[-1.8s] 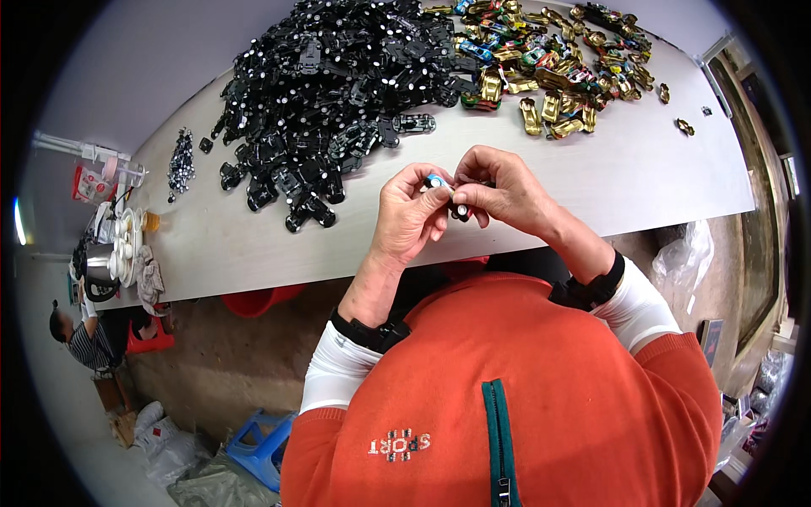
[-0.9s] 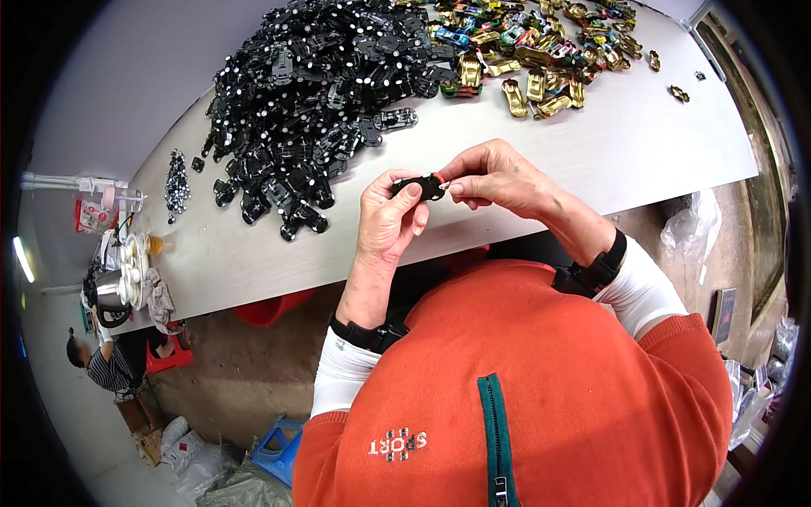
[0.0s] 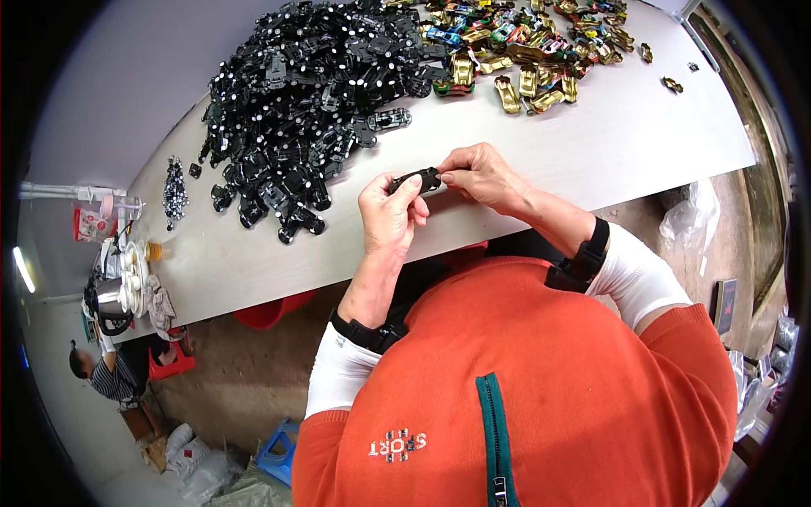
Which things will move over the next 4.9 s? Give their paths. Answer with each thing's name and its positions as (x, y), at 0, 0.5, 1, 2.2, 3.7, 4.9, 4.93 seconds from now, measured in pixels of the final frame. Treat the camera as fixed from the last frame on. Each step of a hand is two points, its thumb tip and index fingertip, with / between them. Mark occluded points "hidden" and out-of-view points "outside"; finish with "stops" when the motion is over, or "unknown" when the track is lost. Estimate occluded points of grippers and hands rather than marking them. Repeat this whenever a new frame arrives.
blue toy car with black chassis: (416, 183) (411, 173) (417, 164) (430, 201) hidden hidden hidden
gold and yellow toy car shell: (507, 94) (507, 94) (507, 94) (507, 94) (496, 91) (480, 130) (480, 130)
black toy car chassis: (308, 222) (308, 222) (308, 222) (308, 222) (308, 222) (356, 194) (371, 188)
small dark-handled screwdriver: (447, 174) (447, 164) (454, 156) (449, 189) hidden hidden hidden
left hand: (414, 176)/(410, 179) (410, 169)/(410, 170) (409, 166)/(418, 156) (425, 193)/(436, 194) (448, 251)/(450, 254) (350, 204)/(333, 177) (363, 196)/(351, 166)
right hand: (441, 177)/(434, 178) (433, 174)/(436, 167) (440, 170)/(434, 158) (449, 191)/(446, 196) (501, 106)/(519, 102) (488, 142)/(494, 120) (488, 143)/(494, 122)

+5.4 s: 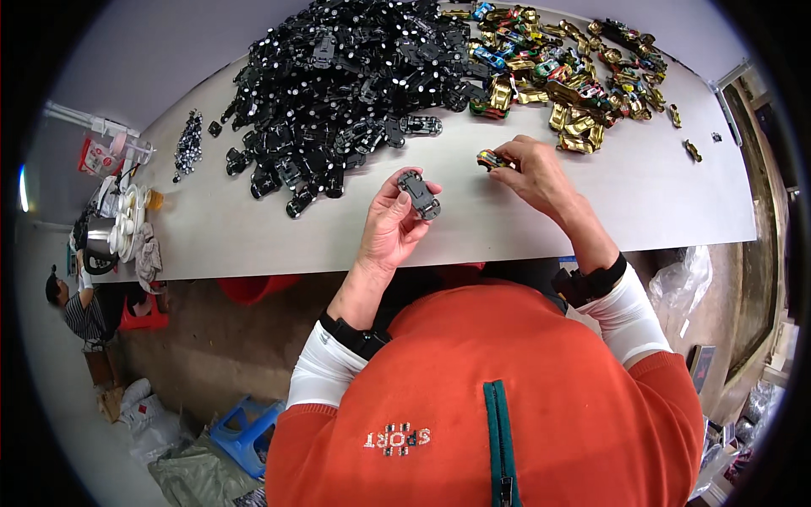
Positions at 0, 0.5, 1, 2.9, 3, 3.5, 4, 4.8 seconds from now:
gold and yellow toy car shell: (495, 161) (455, 199) (468, 168) (448, 187) (448, 187) (440, 183) (447, 186) (434, 174)
black toy car chassis: (418, 195) (437, 202) (443, 205) (449, 196) (449, 196) (430, 188) (439, 190) (433, 181)
small dark-handled screwdriver: hidden hidden (493, 188) (480, 194) (483, 191) (469, 187) (476, 189) (454, 215)
left hand: (405, 190)/(414, 167) (456, 208)/(447, 191) (431, 200)/(451, 186) (456, 199)/(451, 165) (455, 200)/(451, 169) (423, 180)/(426, 175) (437, 183)/(437, 180) (435, 176)/(442, 170)
right hand: (497, 174)/(496, 158) (457, 197)/(449, 196) (476, 163)/(463, 164) (463, 198)/(446, 160) (462, 198)/(448, 161) (473, 193)/(459, 185) (467, 194)/(463, 195) (458, 210)/(457, 212)

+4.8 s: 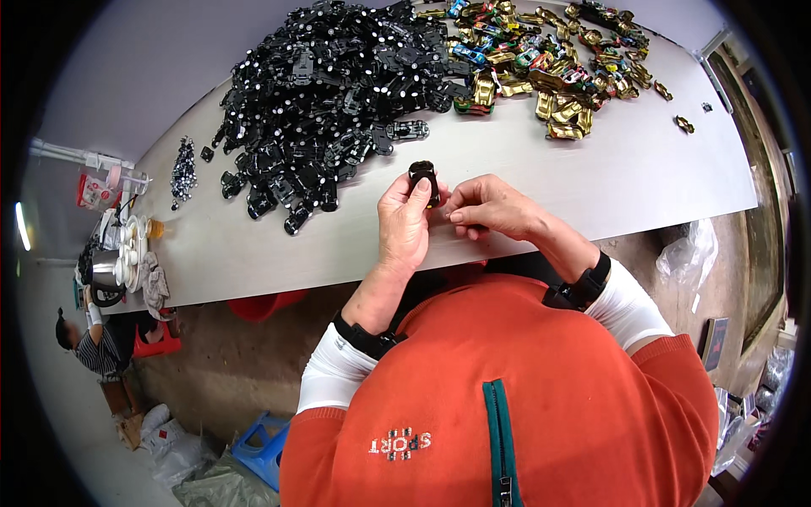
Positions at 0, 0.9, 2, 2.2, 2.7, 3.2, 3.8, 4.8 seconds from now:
gold and yellow toy car shell: (424, 177) (445, 202) hidden hidden hidden hidden hidden hidden
black toy car chassis: (424, 184) (443, 205) hidden hidden hidden hidden hidden hidden
red, white and gold toy car shell: (564, 132) (564, 132) (563, 133) (560, 130) (499, 159) (502, 120) (503, 131) (484, 170)
black toy car chassis: (407, 131) (407, 131) (407, 131) (407, 131) (412, 129) (451, 151) (415, 180) (411, 185)
small dark-handled screwdriver: (449, 215) (462, 193) hidden hidden hidden hidden hidden hidden
left hand: (425, 179)/(432, 172) (448, 204)/(452, 206) (455, 259)/(453, 256) (430, 292)/(431, 277) (404, 137)/(403, 132) (443, 161)/(443, 139) (396, 171)/(416, 161) (390, 175)/(416, 160)
right hand: (452, 211)/(452, 212) (462, 197)/(455, 202) (568, 139)/(567, 129) (566, 129)/(565, 122) (505, 148)/(503, 147) (459, 144)/(462, 149) (494, 154)/(497, 144) (494, 165)/(496, 148)

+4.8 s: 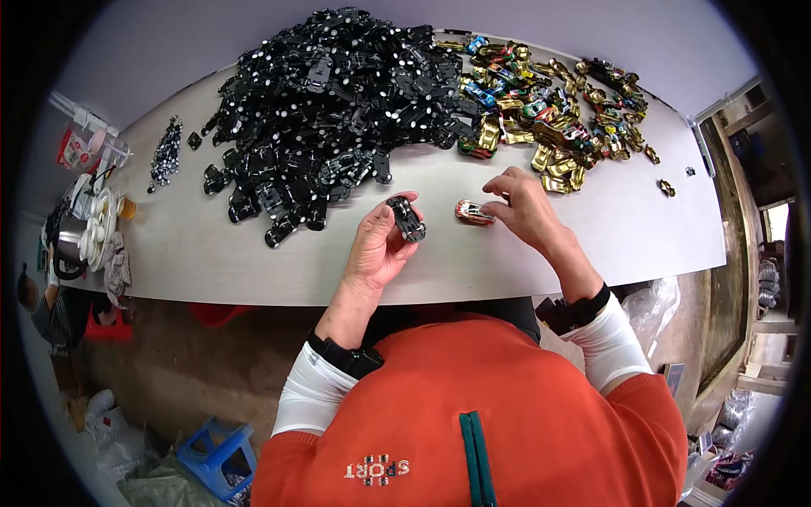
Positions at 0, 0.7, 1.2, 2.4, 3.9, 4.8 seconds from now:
red, white and gold toy car shell: (475, 213) (472, 209) (473, 207) (483, 209) (420, 221) (428, 223)
left hand: (387, 205)/(412, 194) (384, 203)/(414, 193) (380, 201)/(409, 192) (397, 216)/(415, 197) (413, 234)/(412, 207) (424, 236)/(423, 209)
right hand: (486, 209)/(490, 192) (479, 222)/(480, 206) (478, 213)/(475, 191) (481, 207)/(503, 198) (426, 240)/(424, 209) (434, 234)/(433, 215)

